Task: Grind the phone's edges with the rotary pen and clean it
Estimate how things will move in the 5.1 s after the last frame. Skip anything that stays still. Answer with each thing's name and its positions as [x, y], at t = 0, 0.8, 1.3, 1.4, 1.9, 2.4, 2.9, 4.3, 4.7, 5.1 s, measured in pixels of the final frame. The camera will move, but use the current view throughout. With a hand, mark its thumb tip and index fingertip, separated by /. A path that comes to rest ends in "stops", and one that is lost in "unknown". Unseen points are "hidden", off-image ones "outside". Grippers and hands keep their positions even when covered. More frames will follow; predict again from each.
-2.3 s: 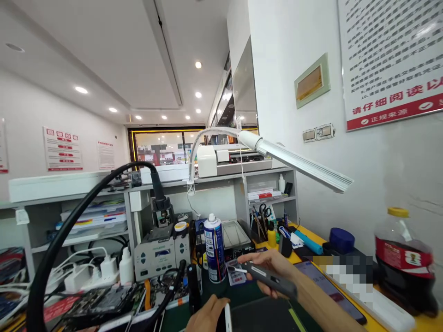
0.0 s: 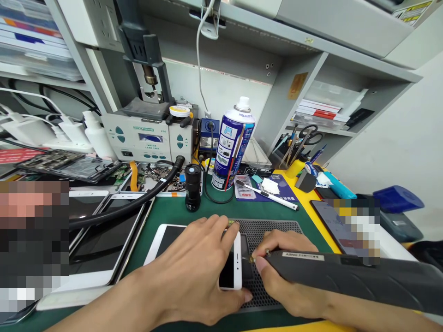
gray rotary pen: [343, 275] [344, 272] [343, 270] [343, 269] [341, 268] [342, 271] [342, 271] [340, 267] [339, 266] [340, 262]
left hand: [245, 293]/[239, 243] [245, 294]/[237, 247] [246, 292]/[237, 249] [247, 293]/[236, 250] [247, 293]/[234, 251] [246, 294]/[237, 248] [247, 294]/[237, 248] [247, 294]/[237, 248] [246, 296]/[236, 250] [247, 296]/[234, 252]

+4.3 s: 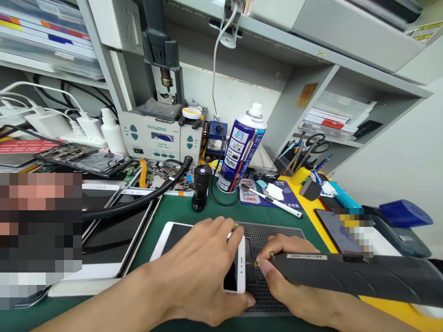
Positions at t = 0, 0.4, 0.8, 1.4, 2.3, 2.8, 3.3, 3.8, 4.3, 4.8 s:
left hand: [250, 298]/[242, 251] [249, 299]/[240, 253] [250, 300]/[237, 255] [247, 303]/[242, 250] [242, 301]/[243, 263] [243, 301]/[243, 264] [243, 303]/[244, 262] [246, 305]/[247, 260] [245, 309]/[245, 256] [254, 317]/[244, 254]
right hand: [267, 257]/[262, 268] [268, 259]/[262, 271] [264, 258]/[261, 267] [266, 259]/[263, 268] [263, 267]/[262, 274] unknown

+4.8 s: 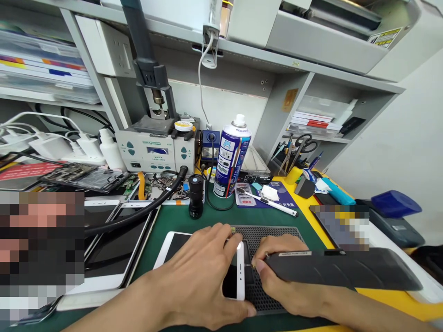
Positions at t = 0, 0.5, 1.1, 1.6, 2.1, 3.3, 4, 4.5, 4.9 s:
gray rotary pen: [334, 268] [332, 267] [332, 276] [333, 274] [333, 273] [330, 268] [330, 265] [329, 261] [341, 260]
left hand: [252, 315]/[241, 256] [240, 295]/[245, 238] [240, 295]/[242, 259] [239, 291]/[242, 260] [240, 294]/[243, 260] [240, 294]/[243, 258] [240, 293]/[240, 266] [239, 291]/[239, 263] [239, 295]/[239, 266]

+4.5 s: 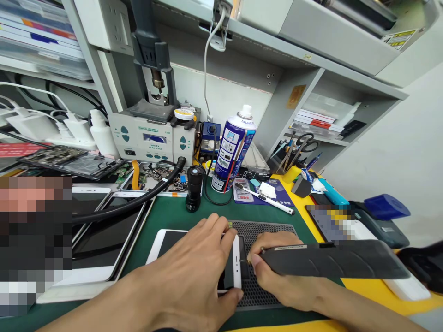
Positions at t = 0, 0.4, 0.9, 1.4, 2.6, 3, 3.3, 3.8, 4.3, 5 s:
white smartphone: [228, 267] [229, 267] [230, 276] [225, 259] [215, 240] [225, 252] [233, 254] [234, 257] [231, 253] [240, 265]
gray rotary pen: [328, 260] [341, 259] [359, 257] [321, 241] [245, 236] stops
white toothbrush: [269, 201] [269, 201] [269, 201] [269, 201] [256, 194] [262, 188] [267, 220] [258, 224] [296, 225] [265, 225]
left hand: [234, 286]/[236, 258] [234, 290]/[236, 261] [237, 304]/[239, 260] [240, 269]/[242, 216] [253, 257]/[216, 197] [250, 257]/[230, 205] [241, 265]/[238, 213] [243, 265]/[243, 215] [248, 260]/[239, 210] [252, 258]/[242, 215]

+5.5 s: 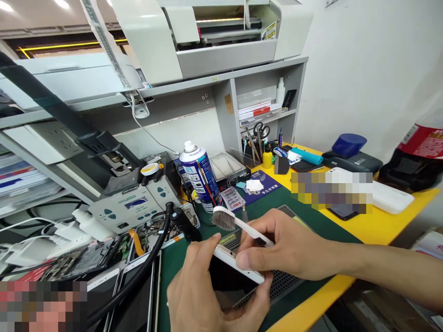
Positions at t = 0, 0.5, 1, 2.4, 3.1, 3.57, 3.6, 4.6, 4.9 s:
white smartphone: [233, 278] [232, 279] [236, 278] [224, 277] [213, 279] [218, 276] [219, 277] [221, 270] [224, 268]
gray rotary pen: [245, 218] [245, 218] [245, 218] [245, 218] [258, 192] [268, 204] [268, 205] [259, 215] [255, 218]
white toothbrush: [244, 227] [248, 228] [245, 221] [252, 205] [240, 218] stops
left hand: [245, 265]/[218, 235] [244, 284]/[221, 233] [249, 282]/[227, 232] [238, 296]/[232, 240] [235, 311]/[226, 257] [237, 306]/[230, 249] [237, 306]/[231, 249] [238, 281]/[211, 226] [240, 276]/[209, 225]
right hand: [243, 276]/[250, 270] [255, 285]/[243, 271] [251, 263]/[250, 268] [267, 203]/[264, 202] [247, 201]/[253, 195] [266, 190]/[256, 196] [268, 194]/[256, 196] [264, 213]/[246, 211] [262, 218]/[248, 218]

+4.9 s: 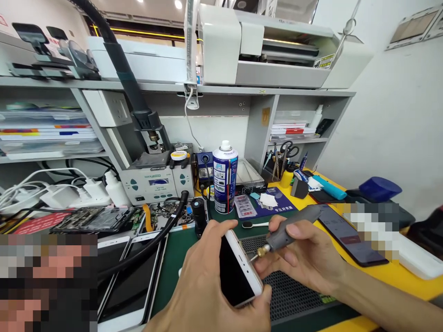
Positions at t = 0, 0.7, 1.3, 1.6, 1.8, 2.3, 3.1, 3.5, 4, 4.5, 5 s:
white smartphone: [238, 269] [240, 270] [241, 271] [242, 274] [242, 275] [236, 273] [237, 275] [237, 275] [241, 285] [242, 288] [243, 290]
gray rotary pen: [289, 230] [288, 229] [289, 230] [298, 229] [300, 229] [318, 208] [302, 240] [300, 272] [280, 278] stops
left hand: [249, 283]/[233, 223] [250, 282]/[237, 226] [247, 282]/[235, 226] [248, 285]/[236, 229] [247, 288]/[236, 229] [241, 284]/[233, 227] [246, 288]/[235, 228] [242, 297]/[240, 231] [244, 309]/[250, 247] [245, 314]/[248, 245] [244, 315]/[247, 243]
right hand: [287, 233]/[271, 229] [285, 228]/[273, 226] [283, 227]/[274, 226] [290, 232]/[281, 231] [292, 233]/[282, 232] [296, 206]/[284, 204] [296, 227]/[276, 201] [282, 257]/[265, 271] [262, 282]/[284, 297] [262, 283]/[284, 299] [262, 283]/[287, 295]

